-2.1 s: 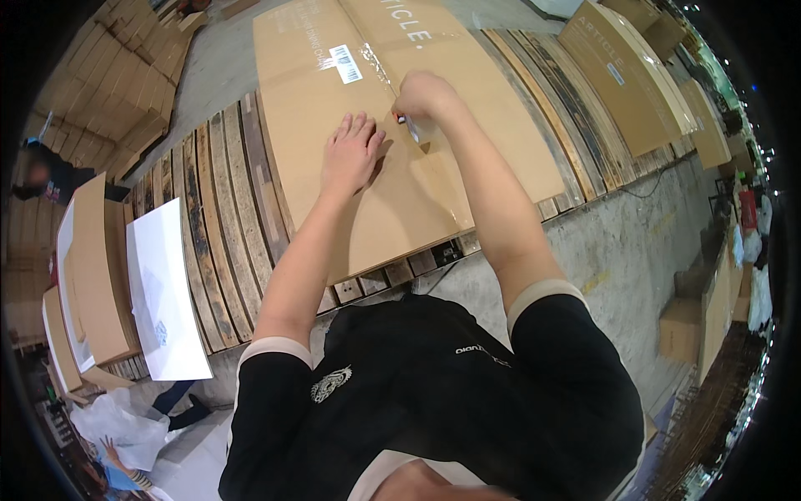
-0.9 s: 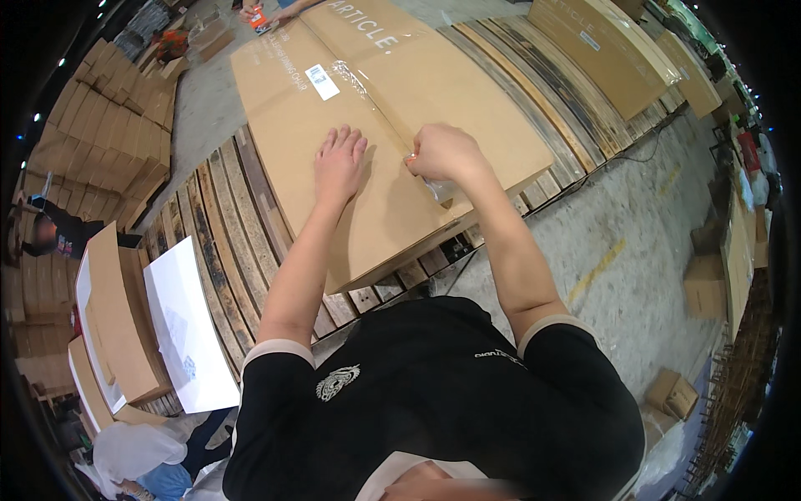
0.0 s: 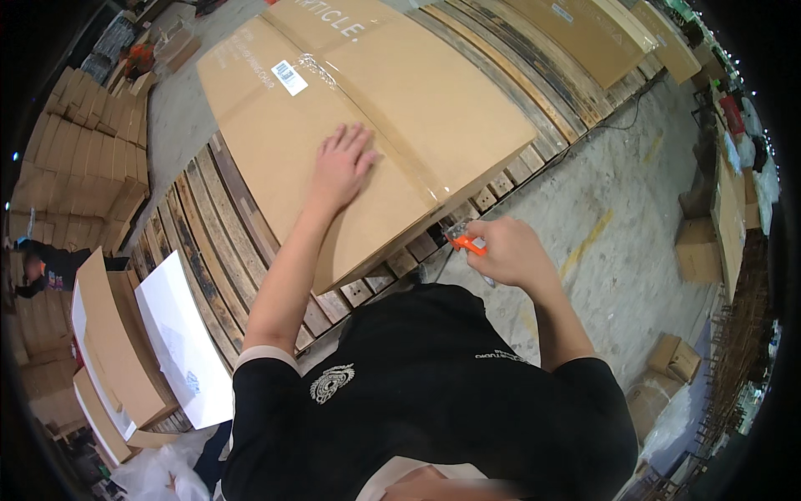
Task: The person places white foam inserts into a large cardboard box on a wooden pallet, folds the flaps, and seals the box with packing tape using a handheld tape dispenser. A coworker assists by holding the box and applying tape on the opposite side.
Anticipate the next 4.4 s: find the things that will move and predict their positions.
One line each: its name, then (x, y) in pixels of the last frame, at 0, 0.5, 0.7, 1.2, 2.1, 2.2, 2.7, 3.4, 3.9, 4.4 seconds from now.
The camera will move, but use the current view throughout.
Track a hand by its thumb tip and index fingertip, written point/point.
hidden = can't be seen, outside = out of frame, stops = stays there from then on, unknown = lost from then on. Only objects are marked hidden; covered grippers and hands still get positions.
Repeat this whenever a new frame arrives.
orange tape dispenser: (471, 244) (451, 264) (494, 223) (525, 193) (405, 247) (372, 243) (412, 285) (436, 196) (482, 191) (503, 170)
left hand: (372, 153)/(367, 131) (446, 208)/(436, 162) (447, 205)/(435, 163) (452, 201)/(435, 160) (386, 138)/(376, 120) (341, 152)/(335, 134) (391, 244)/(380, 198) (367, 217)/(404, 206) (411, 217)/(415, 216) (302, 303)/(296, 306)
right hand: (476, 255)/(476, 245) (462, 273)/(462, 269) (497, 231)/(493, 219) (531, 203)/(523, 184) (408, 261)/(407, 233) (376, 259)/(374, 228) (412, 301)/(412, 286) (475, 199)/(445, 191) (512, 182)/(494, 180) (522, 169)/(510, 165)

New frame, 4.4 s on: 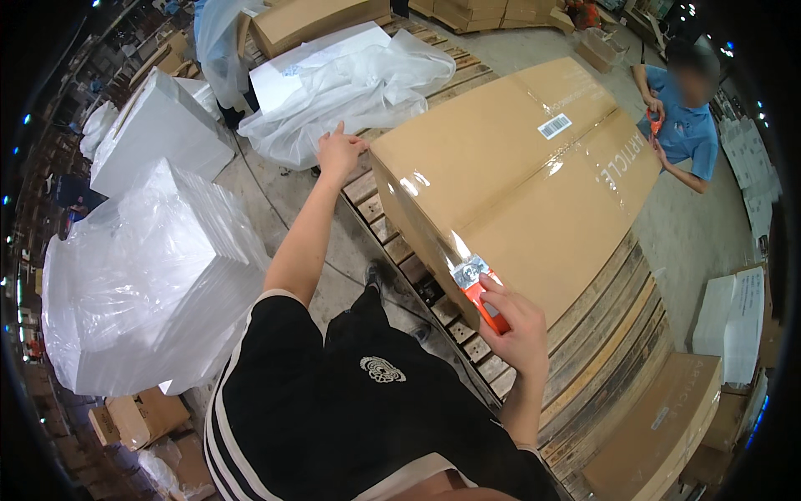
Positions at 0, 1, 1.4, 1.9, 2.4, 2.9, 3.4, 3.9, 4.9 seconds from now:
orange tape dispenser: (482, 293) (508, 334) (547, 381) (537, 365) (506, 385) (564, 399) (562, 304) (552, 304) (552, 308)
left hand: (363, 145)/(361, 141) (376, 124)/(352, 126) (364, 113)/(344, 115) (382, 112)/(367, 95) (503, 325)/(531, 322) (512, 342)/(541, 333) (498, 327)/(532, 284) (384, 183)/(385, 134) (378, 137)/(387, 141)
right hand: (486, 317)/(488, 298) (510, 353)/(509, 331) (548, 409)/(552, 391) (515, 387)/(514, 377) (501, 391)/(507, 386) (561, 402)/(578, 400) (562, 317)/(578, 309) (553, 316)/(569, 308) (556, 319)/(573, 308)

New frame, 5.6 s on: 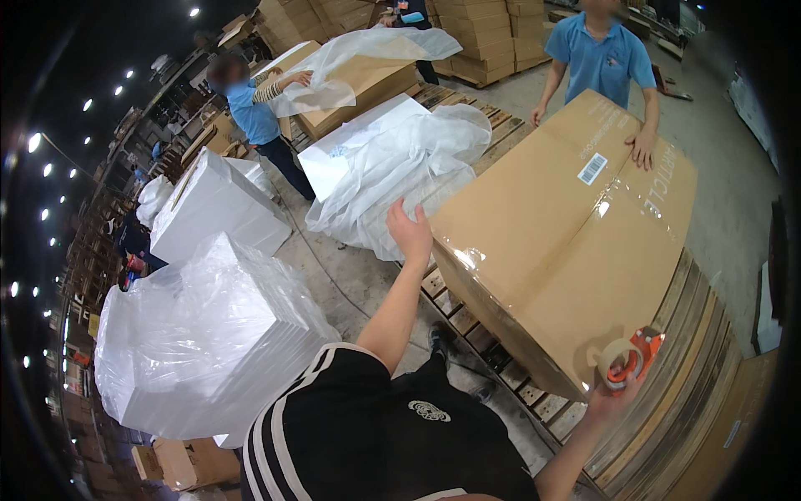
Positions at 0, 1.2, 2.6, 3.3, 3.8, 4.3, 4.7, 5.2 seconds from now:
left hand: (420, 203)/(397, 197) (472, 188)/(457, 210) (470, 189)/(450, 204) (468, 186)/(454, 203) (473, 188)/(458, 206) stops

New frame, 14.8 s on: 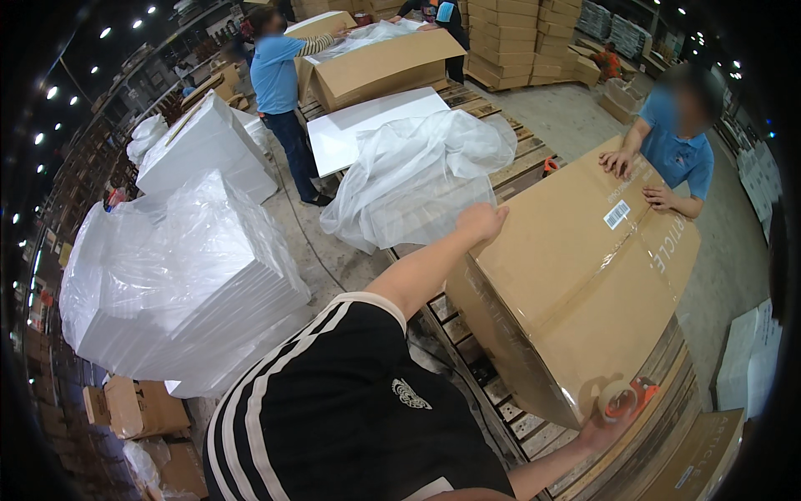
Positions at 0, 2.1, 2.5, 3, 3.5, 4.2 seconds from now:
orange tape dispenser: (626, 400) (265, 174) (281, 149) (277, 169) (276, 160) (288, 155)
translucent white foam wrap sheet: (419, 175) (370, 122) (377, 72) (377, 72) (415, 123) (413, 167)
left hand: (506, 210)/(488, 220) (258, 173)/(267, 175) (274, 144)/(281, 151) (270, 162)/(277, 169) (274, 151)/(279, 160) (288, 148)/(290, 159)
right hand: (632, 405)/(641, 390) (381, 95)/(394, 81) (351, 55)/(353, 46) (345, 52)/(351, 44) (451, 132)/(471, 126) (394, 179)/(402, 189)

